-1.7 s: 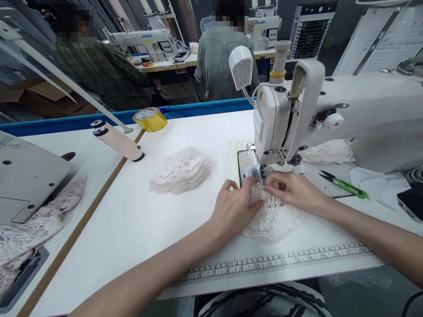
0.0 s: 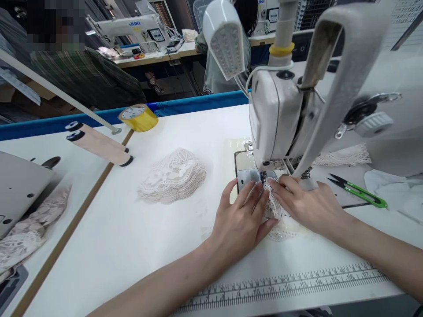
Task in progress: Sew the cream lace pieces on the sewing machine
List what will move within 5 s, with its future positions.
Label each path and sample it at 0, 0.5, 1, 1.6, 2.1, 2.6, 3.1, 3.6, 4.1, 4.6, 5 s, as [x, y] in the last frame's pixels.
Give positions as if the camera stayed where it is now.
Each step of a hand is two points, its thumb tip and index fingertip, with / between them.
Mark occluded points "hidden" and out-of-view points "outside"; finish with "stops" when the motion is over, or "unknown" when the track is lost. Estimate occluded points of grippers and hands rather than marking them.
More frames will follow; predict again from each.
cream lace piece: [276, 211] [276, 209] [269, 202] [274, 191] [273, 193] [271, 196] [268, 190] [270, 183] [268, 188] [265, 188] [265, 185]
left hand: [275, 217]/[271, 193] [273, 211]/[269, 188] [272, 234]/[263, 218] [262, 199]/[264, 202] [270, 208]/[257, 222] [265, 221]/[272, 209] [262, 202]/[268, 193] [261, 189]/[267, 190] [265, 194]/[267, 200] [267, 215]/[270, 201] [267, 207]/[268, 194]
right hand: [284, 193]/[272, 181] [285, 189]/[270, 175] [287, 221]/[286, 221] [289, 191]/[277, 188] [285, 200]/[276, 201] [287, 208]/[279, 209] [286, 191]/[274, 192] [277, 185]/[270, 184] [275, 193]/[270, 189] [279, 197]/[273, 198] [280, 189]/[271, 191]

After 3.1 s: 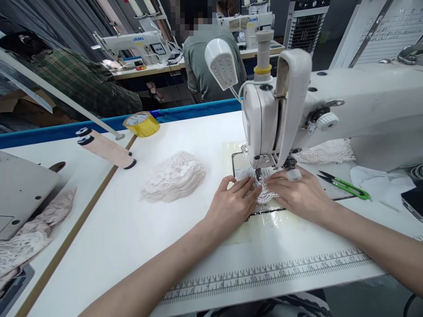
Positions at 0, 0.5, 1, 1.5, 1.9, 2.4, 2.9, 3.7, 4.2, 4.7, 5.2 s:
cream lace piece: [263, 186] [265, 180] [262, 185] [260, 185] [260, 181] [258, 177] [257, 173] [256, 170] [257, 169] [262, 191] [265, 195]
left hand: [257, 197]/[263, 189] [256, 185]/[262, 187] [260, 189]/[262, 196] [262, 208]/[265, 196] [262, 201]/[263, 190] [261, 202]/[262, 193] [261, 199]/[262, 188] [261, 195]/[260, 182] [260, 195]/[260, 181] [254, 192]/[258, 187] [263, 202]/[263, 189]
right hand: [279, 187]/[269, 188] [271, 181]/[265, 181] [270, 189]/[265, 186] [272, 192]/[267, 193] [273, 184]/[266, 187] [276, 190]/[266, 188] [277, 186]/[265, 182] [278, 186]/[264, 179] [278, 185]/[264, 177] [280, 186]/[266, 185] [274, 187]/[265, 177]

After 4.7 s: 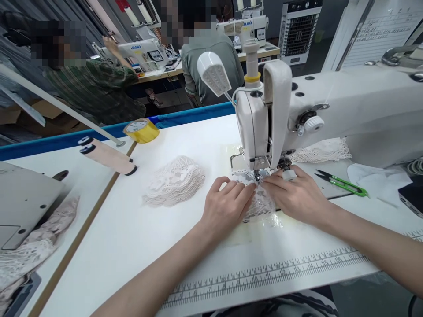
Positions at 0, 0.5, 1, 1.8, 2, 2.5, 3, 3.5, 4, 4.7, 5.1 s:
cream lace piece: [259, 192] [263, 195] [262, 194] [258, 193] [257, 191] [260, 192] [259, 189] [258, 187] [257, 186] [255, 182] [252, 175]
left hand: [251, 194]/[255, 188] [261, 203]/[261, 190] [265, 206]/[263, 190] [268, 222]/[263, 200] [258, 212]/[257, 210] [257, 212]/[265, 199] [256, 207]/[263, 194] [255, 201]/[262, 190] [253, 202]/[261, 191] [257, 204]/[259, 193] [256, 195]/[257, 183]
right hand: [276, 186]/[264, 186] [272, 187]/[262, 178] [268, 189]/[263, 175] [272, 192]/[264, 192] [267, 215]/[265, 198] [272, 201]/[265, 203] [272, 196]/[264, 199] [270, 192]/[263, 193] [271, 193]/[262, 191] [267, 193]/[264, 189] [265, 190]/[262, 182]

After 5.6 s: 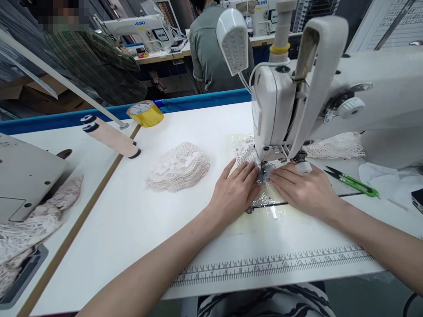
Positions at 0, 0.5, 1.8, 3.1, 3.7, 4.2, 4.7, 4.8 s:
cream lace piece: [258, 161] [259, 221] [270, 220] [301, 266] [286, 219] [282, 206] [281, 197] [281, 197]
left hand: [261, 185]/[260, 168] [262, 200]/[250, 192] [258, 194]/[259, 201] [287, 249]/[284, 252] [265, 199]/[269, 197] [266, 197]/[271, 186] [270, 198]/[270, 184] [271, 198]/[270, 184]
right hand: [279, 180]/[271, 175] [278, 203]/[274, 215] [275, 197]/[270, 192] [288, 232]/[293, 238] [278, 174]/[278, 176] [277, 184]/[272, 173] [277, 179]/[272, 169] [277, 179]/[272, 169]

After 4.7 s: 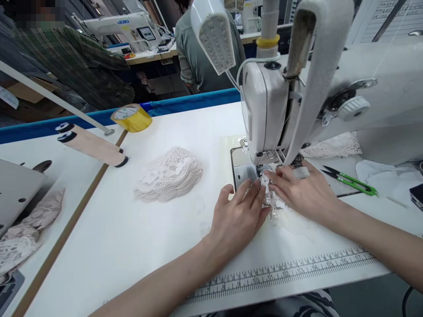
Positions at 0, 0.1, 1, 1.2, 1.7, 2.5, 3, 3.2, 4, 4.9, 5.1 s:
cream lace piece: [279, 203] [279, 202] [275, 192] [274, 192] [273, 182] [271, 179] [270, 178] [270, 176] [269, 174] [275, 193] [271, 193]
left hand: [268, 204]/[267, 189] [269, 204]/[267, 189] [268, 200]/[265, 183] [260, 198]/[266, 186] [259, 177]/[262, 184] [261, 197]/[263, 191] [259, 192]/[259, 188] [258, 191]/[258, 187] [257, 184]/[257, 178] [258, 195]/[253, 189] [252, 196]/[256, 188]
right hand: [274, 183]/[268, 172] [274, 183]/[269, 172] [283, 177]/[272, 170] [273, 199]/[269, 189] [272, 187]/[269, 179] [279, 186]/[268, 190] [270, 194]/[267, 187] [270, 193]/[266, 187] [271, 185]/[265, 176] [298, 173]/[285, 183] [295, 179]/[274, 182]

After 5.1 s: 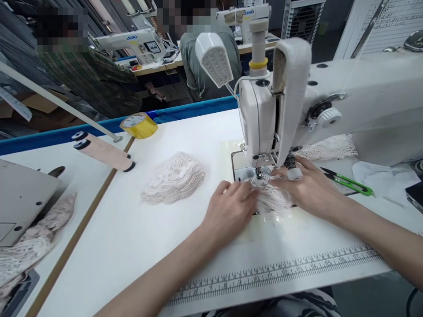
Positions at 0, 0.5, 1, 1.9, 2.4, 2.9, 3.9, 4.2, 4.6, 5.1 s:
cream lace piece: [270, 194] [243, 181] [244, 183] [248, 184] [250, 185] [244, 183] [241, 178] [240, 177] stops
left hand: [251, 197]/[255, 189] [259, 198]/[258, 180] [264, 205]/[265, 191] [261, 189]/[262, 179] [259, 191]/[263, 189] [257, 202]/[265, 192] [257, 201]/[264, 193] [257, 199]/[265, 191] [257, 195]/[264, 186] [259, 200]/[262, 190]
right hand: [293, 180]/[273, 183] [278, 195]/[261, 193] [279, 192]/[266, 194] [270, 177]/[268, 177] [269, 188]/[268, 190] [269, 197]/[267, 196] [270, 194]/[265, 191] [269, 192]/[264, 189] [279, 183]/[264, 179] [281, 184]/[264, 185]

